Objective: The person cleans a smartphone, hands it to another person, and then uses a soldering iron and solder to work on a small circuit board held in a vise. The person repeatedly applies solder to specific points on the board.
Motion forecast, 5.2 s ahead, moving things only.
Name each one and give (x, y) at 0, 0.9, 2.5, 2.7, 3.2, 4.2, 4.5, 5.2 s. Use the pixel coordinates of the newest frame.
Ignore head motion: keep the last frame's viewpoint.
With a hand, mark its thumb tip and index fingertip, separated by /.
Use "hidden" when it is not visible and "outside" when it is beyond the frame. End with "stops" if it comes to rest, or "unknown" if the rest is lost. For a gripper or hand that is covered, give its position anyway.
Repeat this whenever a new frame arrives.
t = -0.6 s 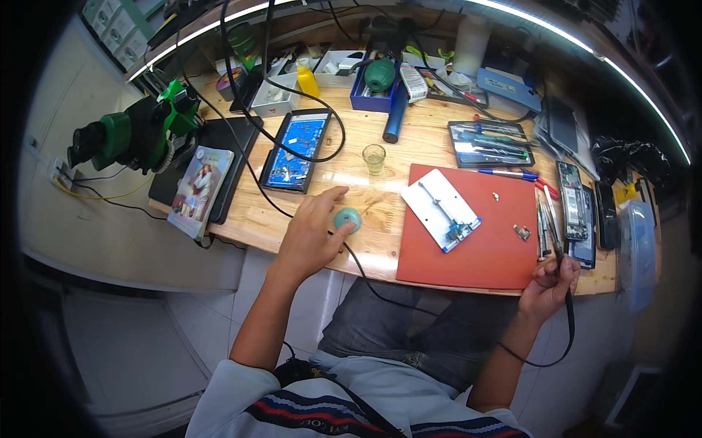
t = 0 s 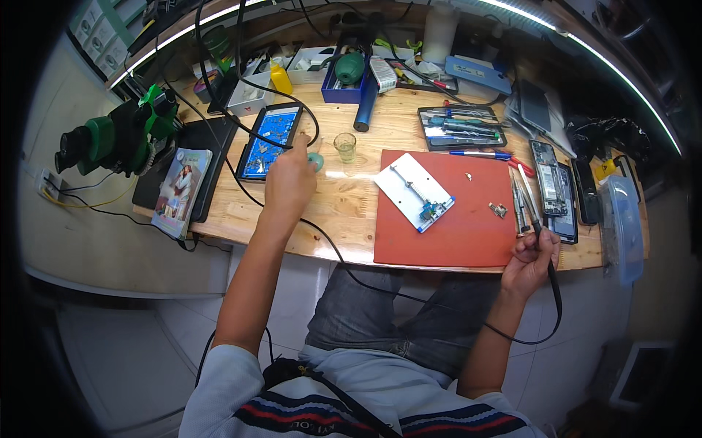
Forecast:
black corded soldering iron: (539, 231) (534, 236) (519, 237) (517, 237) (533, 240) (457, 178) hidden hidden
small white-lidded jar: hidden hidden (294, 169) (301, 181) (322, 189) (341, 193) stops
left hand: (312, 167)/(304, 142) (257, 66)/(268, 47) (298, 171)/(287, 134) (307, 189)/(305, 164) (332, 197)/(321, 177) (295, 321)/(276, 302) (278, 340)/(268, 327) (211, 354)/(208, 339)
right hand: (548, 232)/(544, 234) (542, 235)/(538, 237) (521, 204)/(514, 206) (515, 205)/(509, 208) (535, 223)/(533, 224) (458, 184)/(460, 162) unknown

